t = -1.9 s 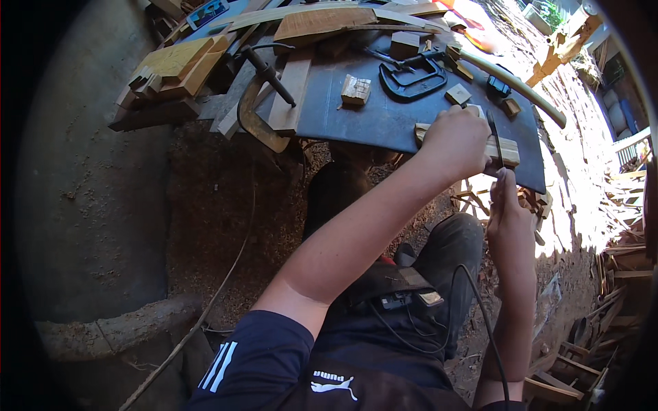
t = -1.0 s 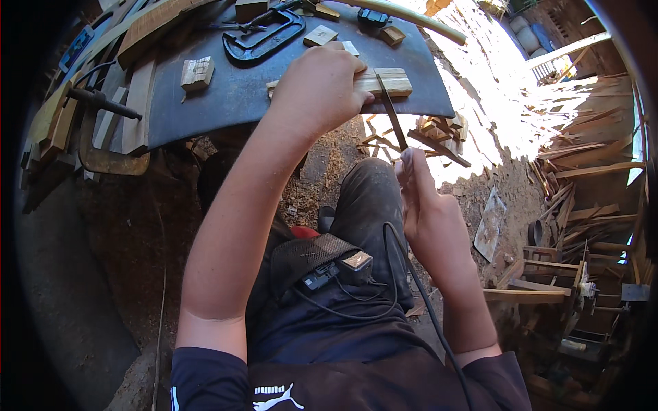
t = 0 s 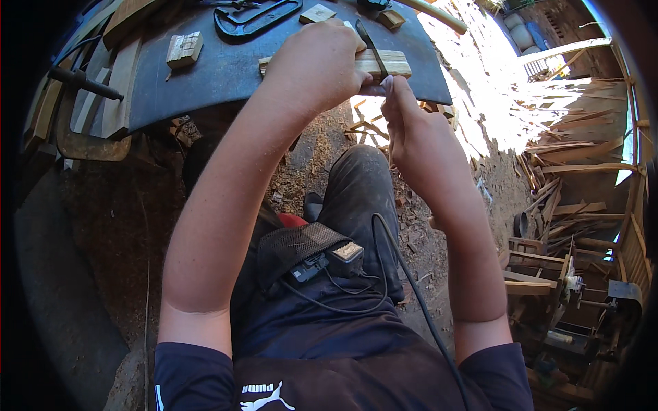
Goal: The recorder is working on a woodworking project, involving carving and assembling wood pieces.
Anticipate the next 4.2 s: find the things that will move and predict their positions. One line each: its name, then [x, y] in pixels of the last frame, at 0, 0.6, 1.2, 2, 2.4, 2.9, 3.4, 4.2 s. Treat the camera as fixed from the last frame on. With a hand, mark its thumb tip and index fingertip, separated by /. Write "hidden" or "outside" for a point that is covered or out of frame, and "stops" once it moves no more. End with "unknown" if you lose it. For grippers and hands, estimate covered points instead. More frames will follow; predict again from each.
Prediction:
small saw blade with wrapped handle: [382, 70] [394, 105] [378, 78] [386, 103] [393, 106] [421, 111] [388, 70] [392, 80]
long pale wooden block with saw cut: [337, 67] [339, 72] [335, 71] [334, 70] [335, 71] [368, 69] [350, 65] [352, 69]
left hand: [364, 75]/[356, 50] [360, 75]/[352, 54] [358, 81]/[352, 53] [356, 78]/[349, 52] [357, 78]/[352, 53] [381, 77]/[371, 62] [365, 76]/[361, 62] [365, 75]/[362, 62]
right hand: [393, 113]/[397, 97] [396, 147]/[400, 125] [393, 143]/[392, 106] [391, 159]/[398, 131] [395, 156]/[401, 129] [424, 158]/[430, 124] [390, 108]/[389, 81] [395, 121]/[398, 98]

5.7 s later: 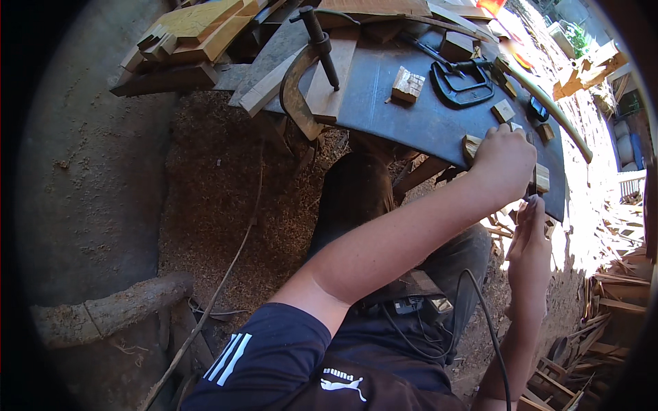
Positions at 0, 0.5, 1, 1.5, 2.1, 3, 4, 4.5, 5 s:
small saw blade with wrapped handle: [533, 191] [533, 217] [541, 215] [530, 180] [533, 215] [534, 200] [540, 205] [534, 204] [536, 227]
right hand: [526, 222]/[537, 197] [518, 252]/[531, 228] [530, 251]/[543, 227] [523, 227]/[528, 200] [520, 253]/[534, 234] [529, 232]/[537, 210] [529, 239]/[541, 214] [521, 254]/[536, 225] [523, 264]/[537, 240]

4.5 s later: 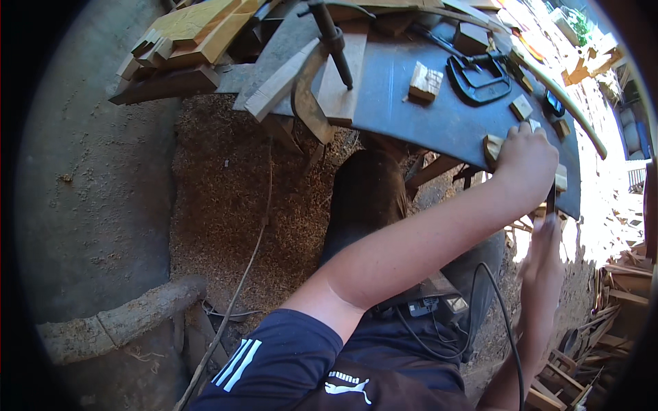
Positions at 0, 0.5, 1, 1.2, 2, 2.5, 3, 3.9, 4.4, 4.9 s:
small saw blade with wrapped handle: [551, 203] [553, 227] [551, 192] [553, 228] [544, 176] [538, 246] [476, 248] [470, 248] [468, 244] [467, 204]
long pale wooden block with saw cut: [527, 164] [531, 168] [526, 164] [530, 167] [525, 161] [526, 162] [524, 160] [521, 149] [520, 150] [512, 125]
left hand: [537, 176]/[535, 163] [540, 179]/[536, 163] [538, 182]/[531, 160] [543, 184]/[537, 166] [537, 182]/[538, 152] [533, 177]/[534, 145] [522, 175]/[519, 144] [524, 162]/[514, 134] [522, 163]/[515, 132] [500, 173]/[516, 105]
right hand: [538, 254]/[553, 225] [539, 265]/[553, 241] [545, 229]/[556, 199] [538, 265]/[555, 239] [531, 223]/[540, 209] [523, 293]/[542, 266] [475, 278]/[484, 262] [476, 275]/[481, 262] [474, 270]/[479, 258] [467, 248]/[469, 238]

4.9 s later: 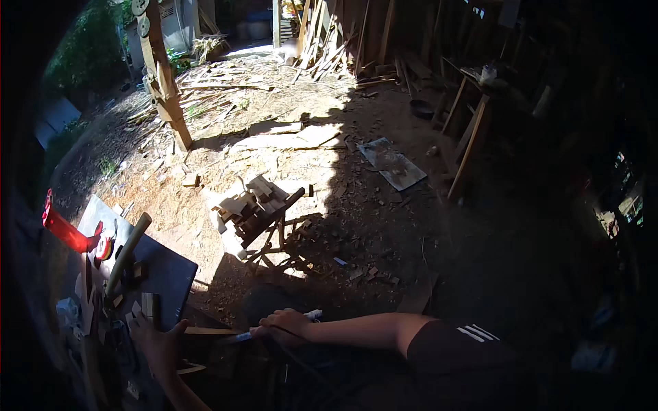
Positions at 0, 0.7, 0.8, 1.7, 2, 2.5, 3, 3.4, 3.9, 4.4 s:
small saw blade with wrapped handle: [228, 333] [274, 319] [278, 309] [281, 286] [258, 212] [172, 302] [169, 293] [181, 304] [194, 302] [189, 297]
long pale wooden block with saw cut: [150, 319] [174, 320] [177, 307] [173, 315] [175, 308] [172, 310] [172, 309] [174, 312] [176, 307] [174, 305]
left hand: [185, 330]/[138, 309] [188, 316]/[174, 303] [196, 300]/[178, 290] [187, 300]/[167, 294] [186, 294]/[171, 290] [183, 303]/[177, 302] stops
right hand: [269, 331]/[262, 326] [287, 317]/[279, 313] [291, 308]/[288, 305] [291, 295]/[287, 288] [291, 237]/[282, 230] [209, 317]/[184, 297] [205, 310]/[182, 290] [230, 324]/[192, 303] [244, 320]/[201, 299] [240, 318]/[196, 298]

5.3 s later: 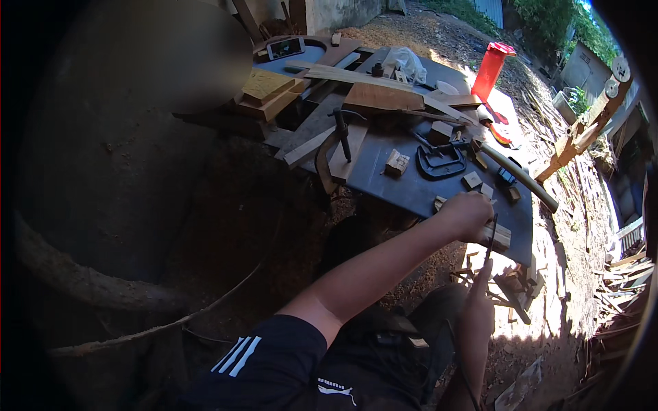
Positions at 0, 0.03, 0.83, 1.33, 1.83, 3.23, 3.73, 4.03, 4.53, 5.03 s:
small saw blade with wrapped handle: [490, 245] [491, 239] [478, 248] [479, 237] [478, 226] [476, 217] [474, 220] [478, 217] [488, 220] [480, 229]
long pale wooden block with saw cut: [474, 223] [474, 220] [464, 220] stops
left hand: [481, 233]/[478, 223] [481, 233]/[478, 223] [472, 235]/[478, 209] [473, 235]/[477, 209] [470, 234]/[474, 210] [461, 229]/[468, 209] [464, 229]/[468, 208] [465, 234]/[470, 211] [468, 233]/[476, 211] [469, 232]/[476, 211]
right hand: [471, 290]/[495, 250] [471, 289]/[496, 249] [456, 297]/[483, 258] [460, 289]/[484, 252] [462, 264]/[482, 233] [458, 252]/[476, 223] [459, 256]/[473, 227] [457, 258]/[485, 228] [467, 260]/[488, 230] [455, 277]/[481, 245]

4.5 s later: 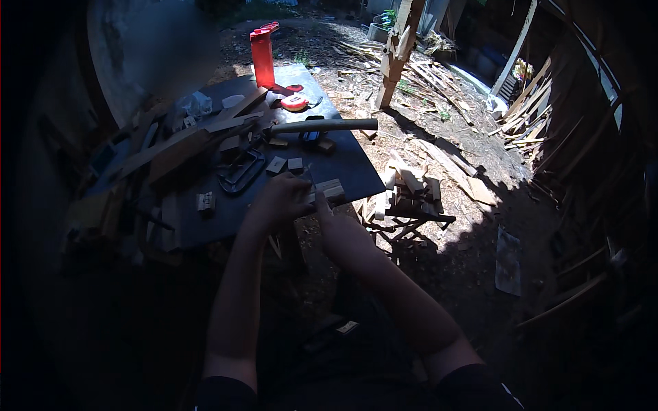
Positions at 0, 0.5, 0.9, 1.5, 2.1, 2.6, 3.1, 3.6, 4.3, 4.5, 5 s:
small saw blade with wrapped handle: [316, 189] [317, 201] [318, 196] [328, 208] [312, 179] [318, 195] [328, 208] [314, 179] [319, 199] [312, 188] [317, 210]
left hand: [309, 212]/[305, 188] [308, 211]/[304, 189] [310, 209]/[304, 192] [316, 209]/[309, 192] [317, 205]/[309, 197] [310, 207]/[304, 185] [314, 208]/[307, 184] [313, 205]/[306, 180] [312, 207]/[304, 180] [309, 208]/[301, 179] [302, 204]/[290, 196]
right hand: [323, 235]/[324, 196] [327, 254]/[328, 212] [329, 255]/[329, 211] [351, 258]/[338, 212] [342, 233]/[328, 190] [344, 247]/[332, 205] [346, 256]/[337, 213] [338, 234]/[326, 190] [341, 254]/[330, 206] [328, 245]/[324, 200] [339, 264]/[332, 221]

